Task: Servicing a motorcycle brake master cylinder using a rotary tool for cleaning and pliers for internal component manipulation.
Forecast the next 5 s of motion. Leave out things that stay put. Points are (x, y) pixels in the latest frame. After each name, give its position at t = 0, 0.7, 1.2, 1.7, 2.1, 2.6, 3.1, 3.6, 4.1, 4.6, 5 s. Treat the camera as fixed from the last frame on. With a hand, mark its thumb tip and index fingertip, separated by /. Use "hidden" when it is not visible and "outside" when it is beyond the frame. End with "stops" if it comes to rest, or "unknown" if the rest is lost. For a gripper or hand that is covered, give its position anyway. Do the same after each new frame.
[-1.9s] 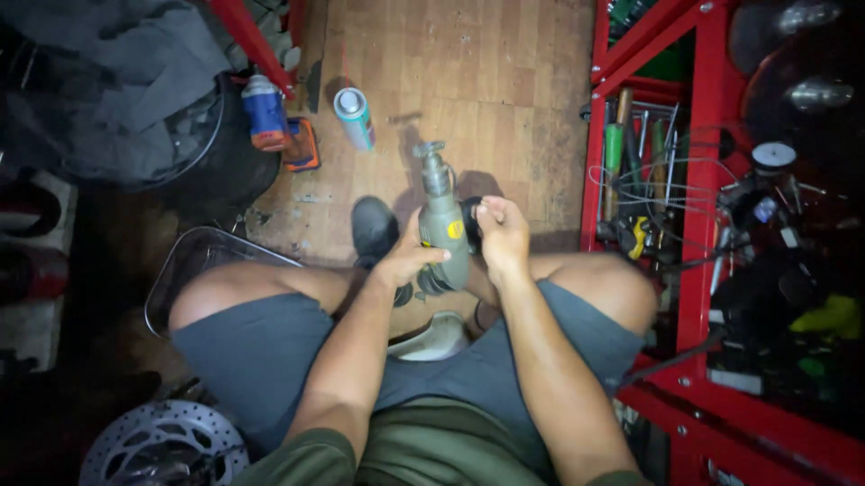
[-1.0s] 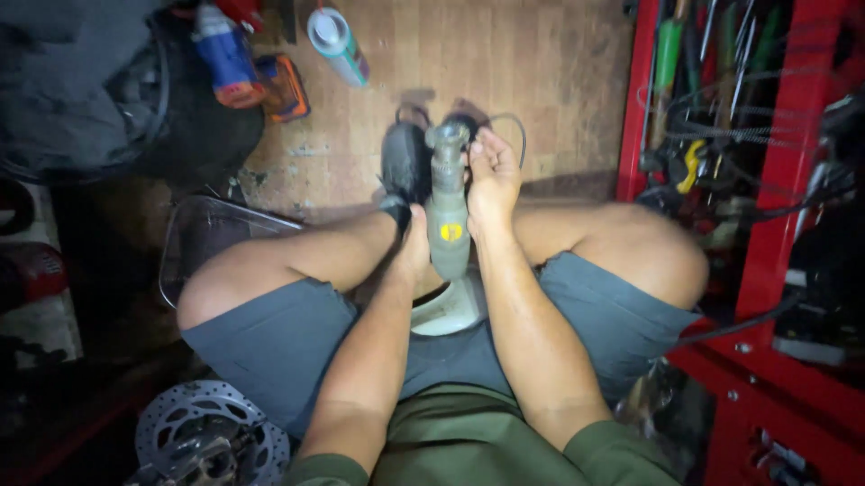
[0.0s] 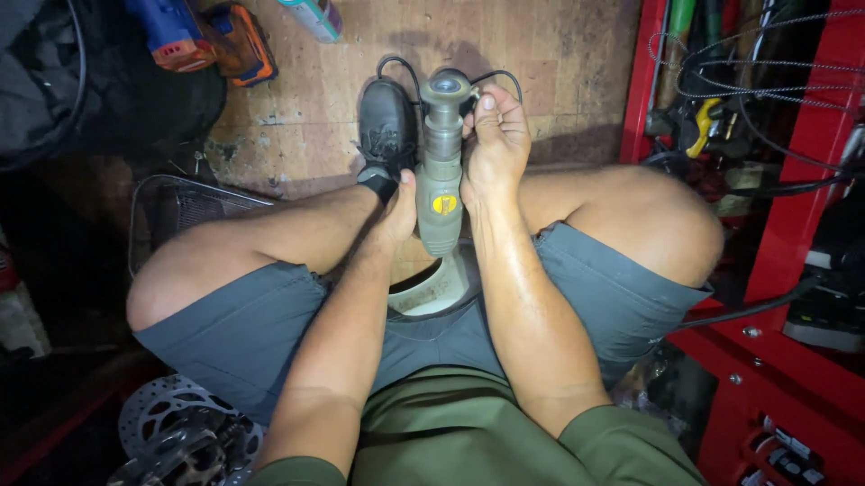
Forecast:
right hand: (486, 97)/(488, 87) (476, 99)/(477, 90) (485, 95)/(483, 87) (487, 93)/(478, 88) (483, 92)/(478, 84) (469, 94)/(466, 90) (468, 93)/(462, 90) (473, 91)/(465, 92) (472, 89)/(467, 90) (470, 90)/(467, 87) (476, 93)/(474, 90)

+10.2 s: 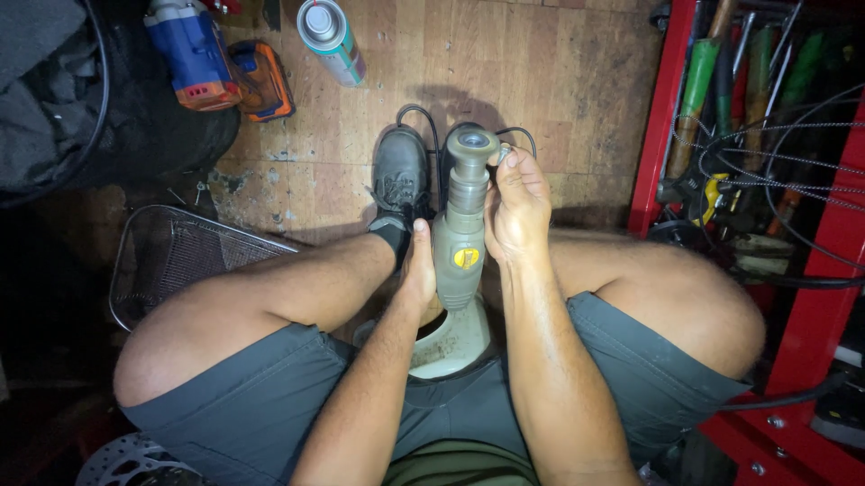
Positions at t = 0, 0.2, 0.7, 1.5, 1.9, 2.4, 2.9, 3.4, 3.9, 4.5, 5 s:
right hand: (510, 153)/(493, 163) (512, 153)/(493, 165) (516, 150)/(496, 172) (512, 149)/(492, 169) (514, 146)/(494, 163) (516, 149)/(494, 176) (520, 143)/(498, 167) (514, 154)/(520, 152) (507, 156)/(510, 149) (513, 147)/(515, 141) (513, 150)/(509, 146)

